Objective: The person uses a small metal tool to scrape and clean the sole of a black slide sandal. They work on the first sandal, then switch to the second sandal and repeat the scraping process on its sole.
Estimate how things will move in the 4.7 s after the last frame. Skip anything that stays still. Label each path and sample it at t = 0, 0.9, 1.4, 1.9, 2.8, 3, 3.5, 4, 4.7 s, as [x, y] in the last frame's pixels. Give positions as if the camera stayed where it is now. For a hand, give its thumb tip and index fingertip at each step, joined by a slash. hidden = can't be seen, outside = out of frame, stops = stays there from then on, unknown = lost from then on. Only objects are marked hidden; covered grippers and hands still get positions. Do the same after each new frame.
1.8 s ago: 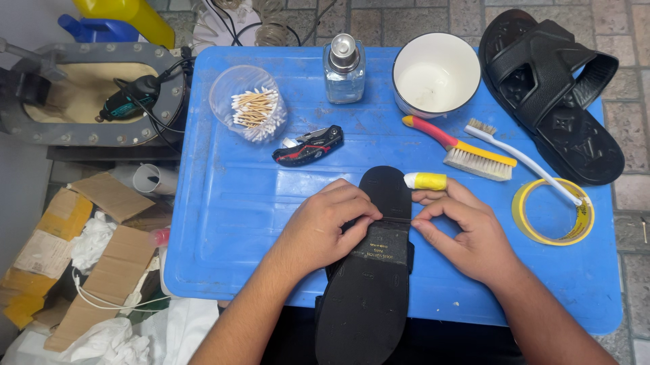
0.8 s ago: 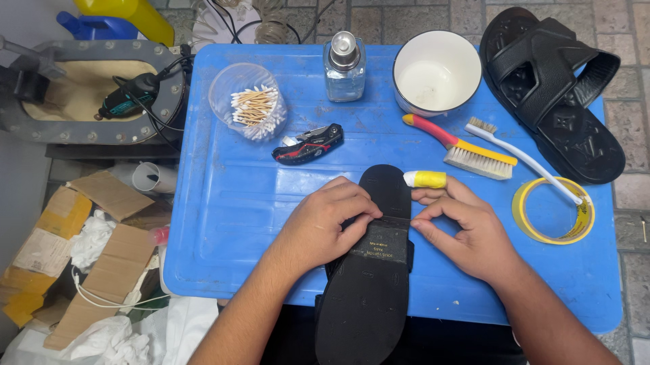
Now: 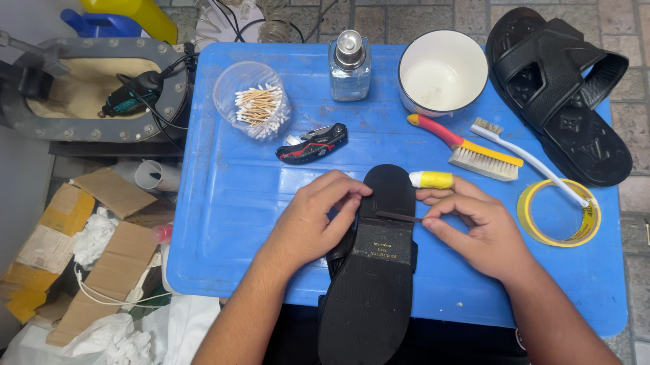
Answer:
thin metal scraper blade: [399, 217] [397, 217] [402, 217] [402, 217] [403, 216] [403, 217] [400, 216] [401, 219] [410, 196]
left hand: [356, 202]/[366, 193] [374, 212]/[368, 202] [384, 216]/[376, 211] [384, 217]/[377, 213] [384, 220]/[376, 213] [384, 220]/[376, 213] [382, 222]/[374, 214] [382, 220]/[375, 212] [407, 231]/[357, 182]
right hand: [429, 226]/[427, 220] [426, 226]/[424, 219] [426, 225]/[426, 219] [425, 226]/[426, 217] [426, 226]/[427, 216] [426, 226]/[427, 216] [423, 227]/[425, 216] [423, 227]/[425, 219] [440, 212]/[439, 211]

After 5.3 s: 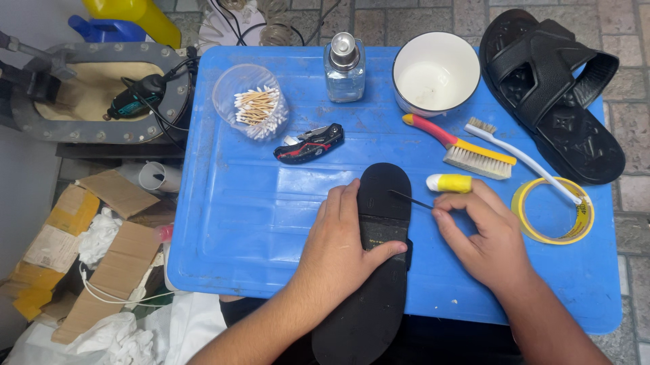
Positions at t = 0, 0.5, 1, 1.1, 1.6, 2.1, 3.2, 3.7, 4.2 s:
black slide sandal: [374, 269] [345, 251] [349, 252] [346, 252] [350, 256] [349, 249] [265, 251] [267, 237] [233, 234]
black slide sandal: [550, 95] [550, 95] [550, 95] [550, 95] [550, 95] [550, 95] [550, 95] [533, 105] [567, 184]
thin metal scraper blade: [412, 200] [451, 232] [439, 225] [438, 222] [441, 221] [441, 215] [442, 228] stops
left hand: [403, 249]/[354, 178] [389, 239]/[381, 184] [357, 217]/[362, 187] [357, 225]/[356, 190] [370, 206]/[363, 199] [369, 209]/[370, 187] [256, 293]/[244, 207] [273, 281]/[231, 202] [276, 237]/[250, 199]
right hand: [437, 214]/[439, 204] [468, 255]/[476, 247] [442, 234]/[450, 224] [446, 232]/[451, 222] [449, 227]/[454, 220] [453, 224]/[457, 221] [532, 171]/[559, 137] [539, 166]/[612, 102] [576, 241]/[633, 182]

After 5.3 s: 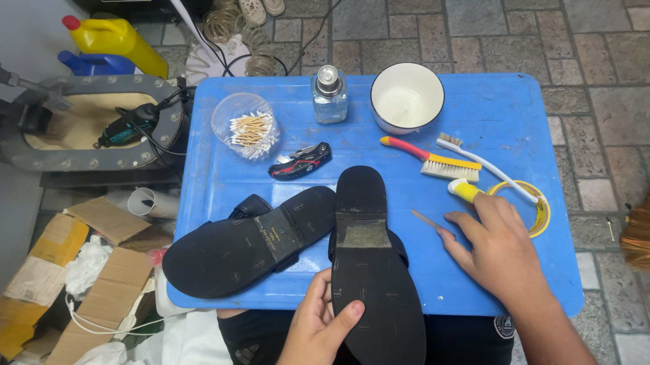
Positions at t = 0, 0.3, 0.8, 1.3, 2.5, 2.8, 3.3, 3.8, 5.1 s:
black slide sandal: [374, 269] [371, 272] [359, 279] [398, 270] [384, 263] [384, 263] [388, 258] [388, 259] [389, 254]
thin metal scraper blade: [428, 221] [431, 224] [439, 230] [449, 225] [384, 204] [383, 211] [393, 202] [394, 198] [395, 207]
left hand: [357, 303]/[353, 273] [357, 305]/[337, 282] [343, 285]/[324, 248] [412, 278]/[380, 229] [361, 210]/[359, 209] [362, 214]/[360, 212] [386, 291]/[336, 225] [366, 265]/[351, 224] [369, 210]/[376, 202]
right hand: [443, 235]/[451, 217] [447, 239]/[453, 226] [451, 241]/[458, 232] [465, 235]/[470, 235] [412, 217]/[416, 191] [406, 216]/[407, 204] [424, 209]/[421, 204] [422, 204]/[420, 203] [415, 212]/[415, 208]

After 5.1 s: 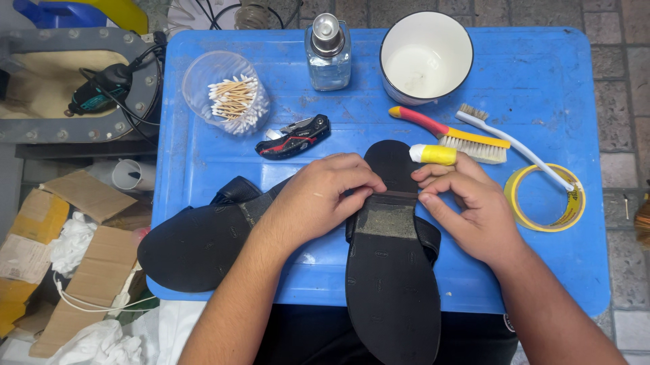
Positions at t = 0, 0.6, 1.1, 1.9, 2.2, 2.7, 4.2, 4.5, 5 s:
right hand: [423, 198]/[424, 193] [424, 200]/[423, 194] [422, 203]/[423, 199] [423, 203]/[420, 199] [420, 205]/[419, 199] [417, 208]/[416, 200] [416, 210]/[417, 205] stops

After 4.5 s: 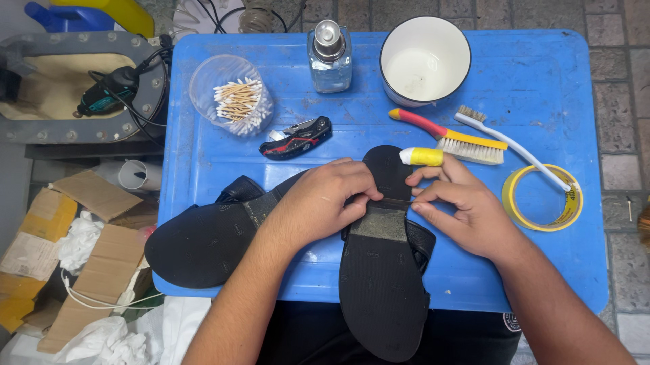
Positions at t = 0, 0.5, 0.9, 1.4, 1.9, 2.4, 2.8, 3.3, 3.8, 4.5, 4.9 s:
left hand: [364, 202]/[372, 197] [366, 201]/[377, 194] [335, 218]/[347, 174] [355, 201]/[361, 173] [377, 201]/[382, 194] [374, 203]/[382, 196] [374, 203]/[381, 198] [371, 205]/[377, 200] [371, 205]/[375, 200] [376, 206]/[372, 201] [368, 207]/[373, 202]

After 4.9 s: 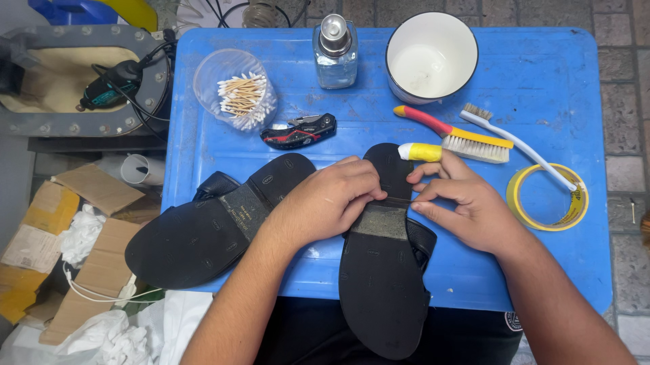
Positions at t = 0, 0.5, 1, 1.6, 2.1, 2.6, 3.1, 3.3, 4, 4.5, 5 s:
left hand: [371, 202]/[376, 196] [368, 201]/[376, 196] [374, 202]/[377, 196] [368, 201]/[377, 197] [372, 200]/[379, 196] [370, 201]/[377, 197] [365, 199]/[377, 196] [355, 198]/[377, 196] [378, 201]/[381, 195] stops

